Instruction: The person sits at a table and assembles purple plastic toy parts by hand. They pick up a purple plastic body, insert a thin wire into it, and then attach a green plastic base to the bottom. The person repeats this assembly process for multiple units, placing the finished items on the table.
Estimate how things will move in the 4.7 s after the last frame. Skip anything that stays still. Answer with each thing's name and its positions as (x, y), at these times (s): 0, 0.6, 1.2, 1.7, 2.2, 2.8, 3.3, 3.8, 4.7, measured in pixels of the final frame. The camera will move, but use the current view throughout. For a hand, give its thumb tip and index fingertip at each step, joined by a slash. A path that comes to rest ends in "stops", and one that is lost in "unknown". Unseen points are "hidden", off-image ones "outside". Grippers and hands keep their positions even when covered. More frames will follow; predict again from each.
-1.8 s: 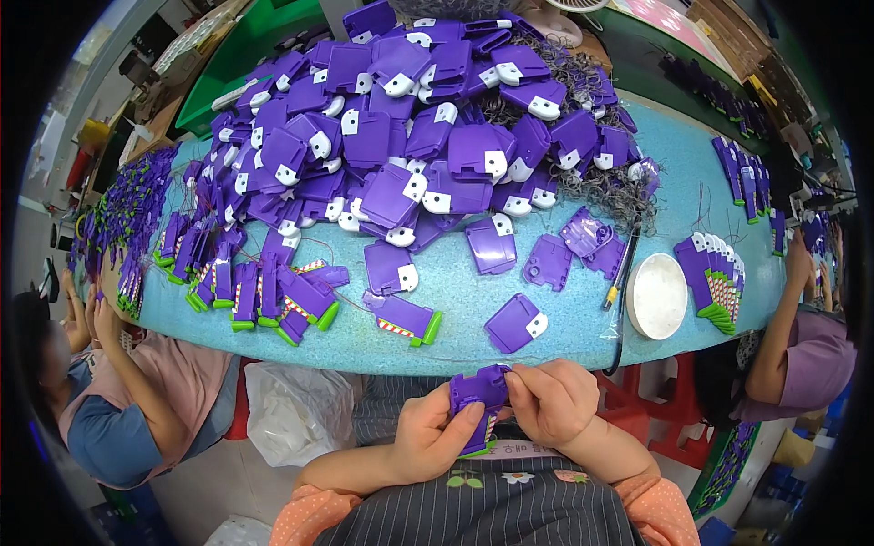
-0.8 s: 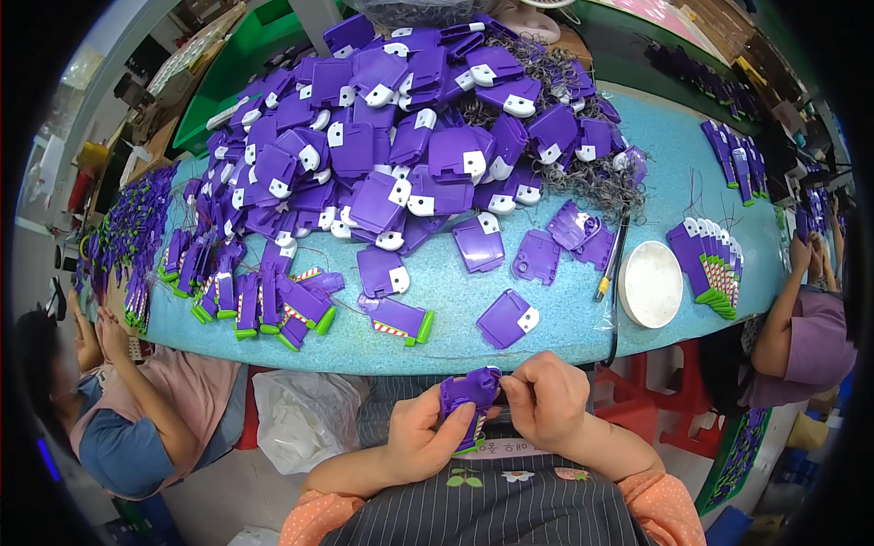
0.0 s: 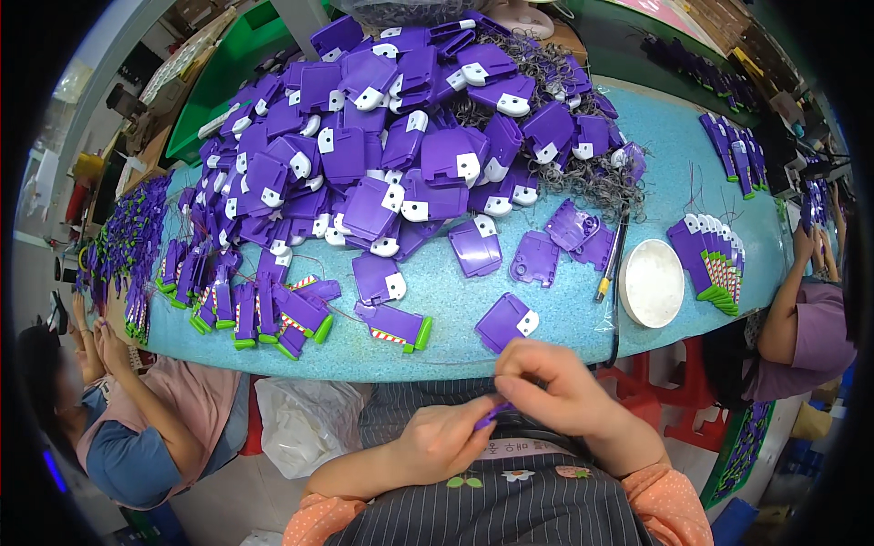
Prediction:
purple toy wing with green tip: (492, 415) (492, 381) (482, 390) (457, 386) (438, 375) (459, 392) (480, 397) (512, 401) (481, 427)
purple cover with white corner: (507, 324) (507, 324) (507, 324) (507, 324) (507, 324) (507, 324) (507, 324) (507, 324) (526, 319)
small metal torsion spring: hidden hidden hidden hidden (559, 282) (661, 275) (677, 282) (539, 380) (487, 386)
left hand: (490, 427)/(500, 398) (488, 395)/(488, 365) (476, 391)/(489, 358) (453, 381)/(460, 351) (428, 371)/(435, 341) (448, 388)/(460, 358) (475, 396)/(486, 364) (506, 411)/(523, 372) (479, 429)/(489, 391)
right hand: (502, 388)/(510, 389) (515, 380)/(508, 356) (597, 178)/(593, 171) (584, 215)/(593, 217) (558, 292)/(569, 282) (666, 287)/(669, 290) (685, 293)/(692, 299) (555, 379)/(551, 381) (531, 322)/(550, 306)

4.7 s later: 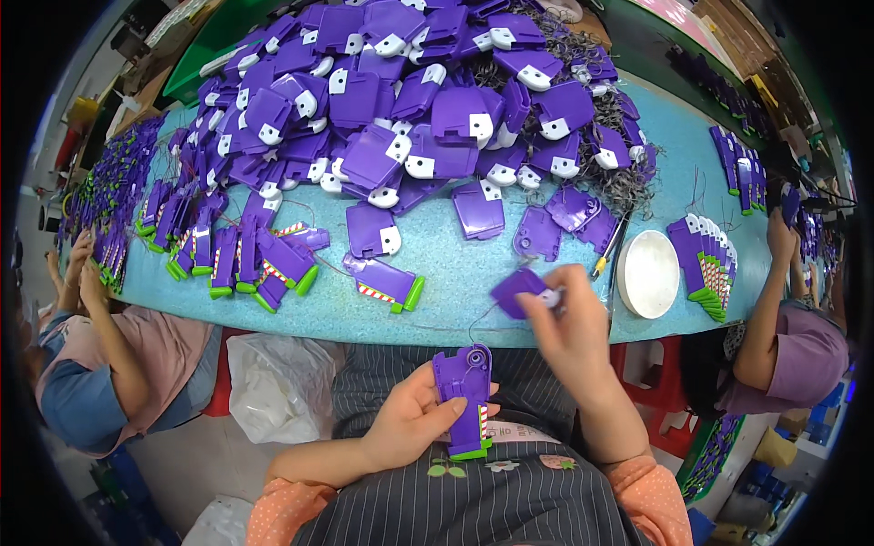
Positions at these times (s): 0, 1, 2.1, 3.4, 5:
purple toy wing with green tip: (466, 403) (466, 389) (487, 414) (490, 372) (693, 268)
purple cover with white corner: (523, 292) hidden (498, 383) (474, 355) (683, 239)
left hand: (464, 404)/(476, 365) (461, 400)/(467, 354) (495, 407)/(499, 383) (474, 361)/(474, 345) (446, 370)/(452, 321)
right hand: (527, 296)/(548, 282) (505, 444)/(508, 430) (518, 377)/(530, 345) (499, 387)/(499, 379) (473, 367)/(483, 306)

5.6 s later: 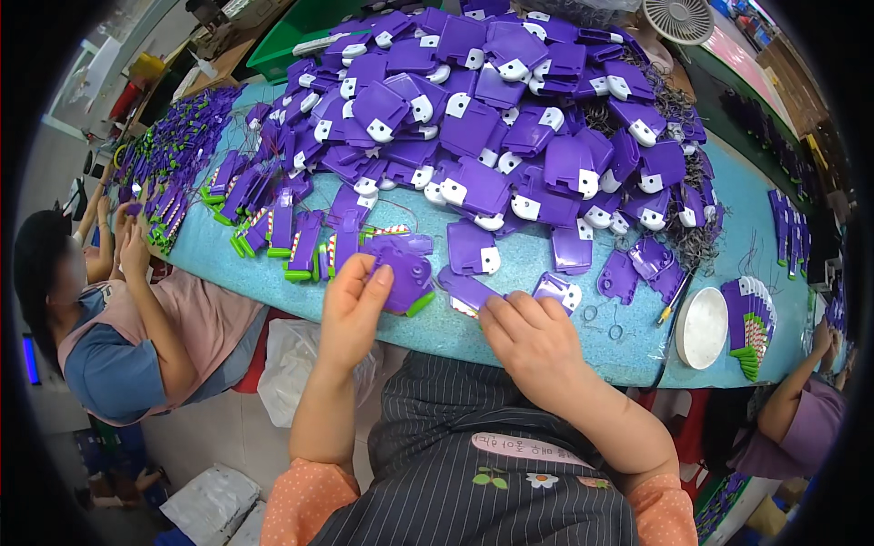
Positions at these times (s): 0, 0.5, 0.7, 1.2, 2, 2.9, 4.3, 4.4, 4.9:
purple toy wing with green tip: (471, 295) (555, 349) (519, 371) (510, 420) (528, 397) (530, 411) (543, 403) (547, 414) (539, 393)
purple casing half with round socket: (400, 277) (506, 308) (516, 323) (533, 388) (526, 373) (533, 388) (548, 399) (554, 412) (549, 383)
left hand: (386, 268)/(396, 271) (481, 311)/(503, 292) (502, 326)/(519, 315) (527, 390)/(540, 385) (522, 394)/(537, 367) (530, 406)/(542, 383) (539, 418)/(550, 387) (541, 429)/(555, 400) (538, 394)/(544, 369)
right hand: (503, 343)/(489, 311) (595, 378)/(575, 358) (550, 396)/(536, 380) (586, 333)/(566, 316) (558, 377)/(568, 372) (563, 373)/(575, 385) (560, 388)/(559, 368) (578, 361)/(577, 356) (555, 389)/(550, 363)

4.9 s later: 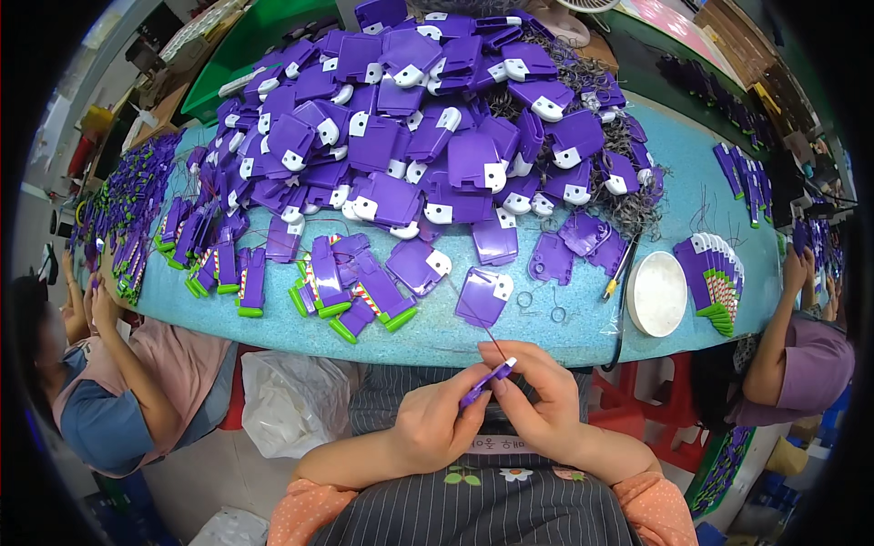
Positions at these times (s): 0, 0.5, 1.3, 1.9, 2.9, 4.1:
purple toy wing with green tip: (479, 389) (477, 402) (478, 411) (519, 408) (468, 445) (486, 440)
purple cover with white corner: (482, 298) (482, 298) (482, 298) (482, 298) (480, 297) (499, 401)
purple casing half with round socket: (492, 378) (467, 368) (469, 369) (527, 368) (467, 413) hidden
small metal torsion spring: (524, 299) (524, 299) (666, 305) (590, 365) (483, 402) hidden
left hand: (483, 390)/(482, 364) (466, 393)/(477, 356) (467, 392)/(483, 364) (517, 398)/(534, 360) (463, 438)/(482, 403) (496, 425)/(500, 402)
right hand: (500, 383)/(490, 358) (490, 377)/(486, 357) (675, 315)/(679, 310) (605, 370)/(607, 363) (485, 319)/(506, 283) (512, 402)/(516, 372)

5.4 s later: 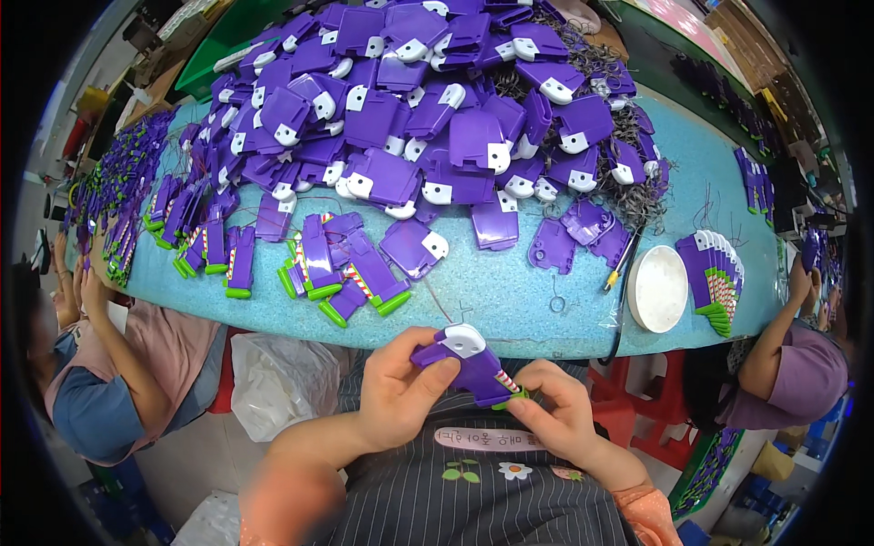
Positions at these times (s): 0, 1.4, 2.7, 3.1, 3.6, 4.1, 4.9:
purple toy wing with green tip: (376, 274) (376, 274) (376, 258) (371, 244) (412, 256) (470, 339) (492, 391)
purple cover with white corner: (412, 248) (477, 357) (502, 253) stops
purple casing half with round socket: hidden (469, 360) (330, 299) (337, 296) (347, 295) (360, 294) (506, 389)
left hand: (468, 373)/(468, 357) (461, 393)/(467, 331) (321, 309)/(341, 290) (326, 301)/(348, 282) (397, 313)/(393, 298) (357, 308)/(374, 278) (486, 404)/(482, 376)
right hand: (507, 404)/(509, 396) (473, 389)/(489, 316) (407, 316)/(399, 293) (411, 275)/(411, 260) (437, 288)/(437, 260) (537, 364)/(511, 335) (557, 293)/(535, 264)

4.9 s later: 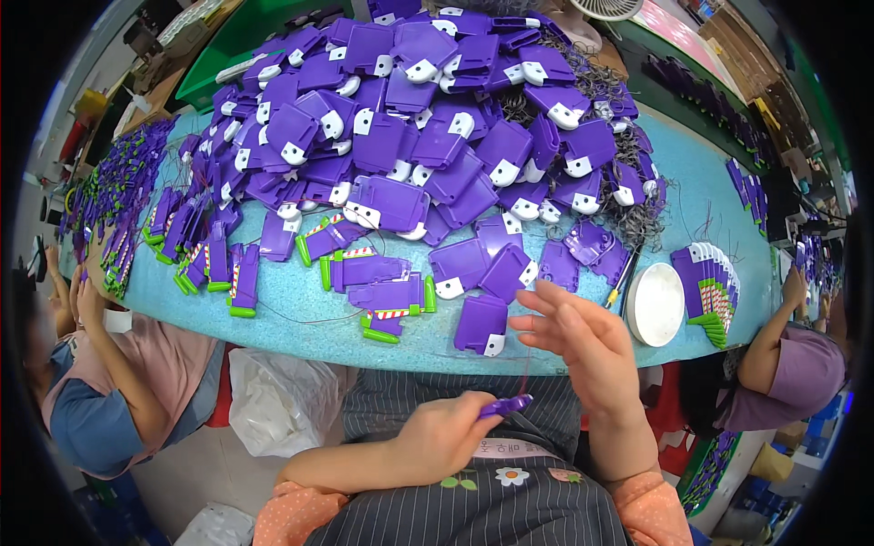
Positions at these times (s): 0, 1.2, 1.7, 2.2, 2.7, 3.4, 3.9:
purple toy wing with green tip: (500, 407) (515, 429) (491, 411) (506, 424) (513, 443) (530, 427) (522, 427)
purple casing half with round socket: (512, 404) (527, 425) (488, 383) (501, 388) (524, 406) (538, 387) (534, 402)
small metal torsion spring: (561, 322) (561, 322) (561, 322) (561, 322) (639, 351) (595, 392) (558, 404)
left hand: (493, 419)/(489, 393) (505, 434)/(518, 408) (491, 407)/(489, 380) (499, 412)/(508, 376) (517, 422)/(533, 399) (531, 409)/(545, 377) (522, 422)/(540, 397)
right hand: (562, 313)/(540, 285) (544, 326)/(546, 329) (513, 394)/(507, 372) (513, 399)/(515, 382) (641, 352)/(643, 352) (603, 393)/(601, 388) (571, 402)/(575, 391)

